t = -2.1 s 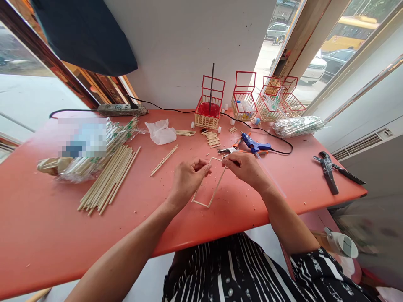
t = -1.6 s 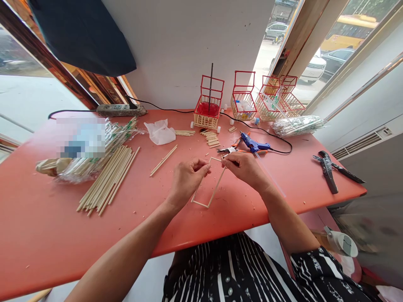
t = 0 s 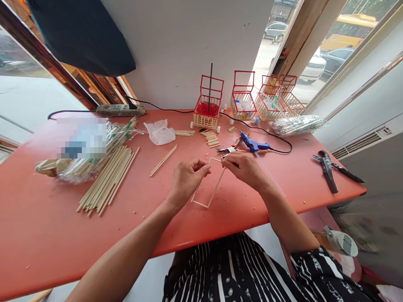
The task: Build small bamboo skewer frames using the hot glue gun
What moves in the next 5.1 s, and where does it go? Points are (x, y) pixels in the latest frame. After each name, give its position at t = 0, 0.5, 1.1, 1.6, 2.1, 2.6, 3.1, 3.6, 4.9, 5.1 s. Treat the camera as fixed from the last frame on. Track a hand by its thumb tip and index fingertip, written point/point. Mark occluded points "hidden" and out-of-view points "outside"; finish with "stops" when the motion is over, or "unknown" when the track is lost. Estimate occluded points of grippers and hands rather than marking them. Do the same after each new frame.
left hand: (210, 165)/(210, 169) (211, 165)/(210, 168) (211, 164)/(209, 167) (203, 156)/(206, 162) (192, 151)/(192, 162) (209, 161)/(206, 157) (209, 166)/(209, 154) (211, 165)/(209, 169) stops

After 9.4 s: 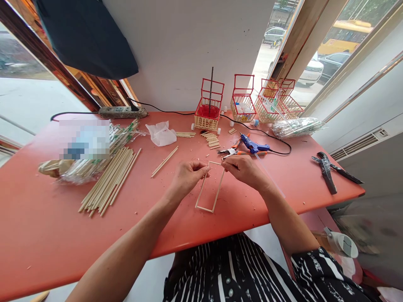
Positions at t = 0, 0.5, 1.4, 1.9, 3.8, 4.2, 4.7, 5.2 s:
rectangular bamboo skewer frame: (210, 186) (210, 186) (211, 186) (211, 186) (214, 187) (217, 193) (215, 190) (217, 187)
left hand: (212, 167)/(210, 173) (212, 167)/(211, 173) (212, 167)/(210, 173) (212, 167)/(210, 173) (182, 145)/(177, 164) (180, 146)/(181, 154) (190, 151)/(193, 156) (191, 149)/(188, 160)

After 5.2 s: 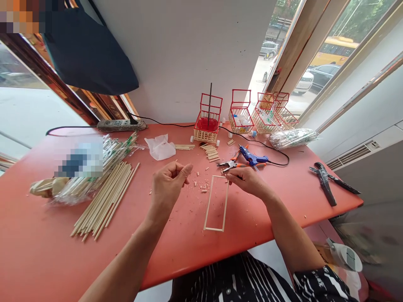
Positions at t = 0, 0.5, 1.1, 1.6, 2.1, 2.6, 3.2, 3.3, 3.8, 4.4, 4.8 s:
left hand: (190, 166)/(188, 177) (204, 175)/(204, 169) (201, 176)/(202, 172) (206, 178)/(203, 169) (190, 172)/(196, 166) (207, 178)/(207, 171) (205, 182)/(209, 175) (205, 182)/(209, 175) (207, 182)/(208, 172) (206, 182)/(209, 176) (206, 182)/(209, 179)

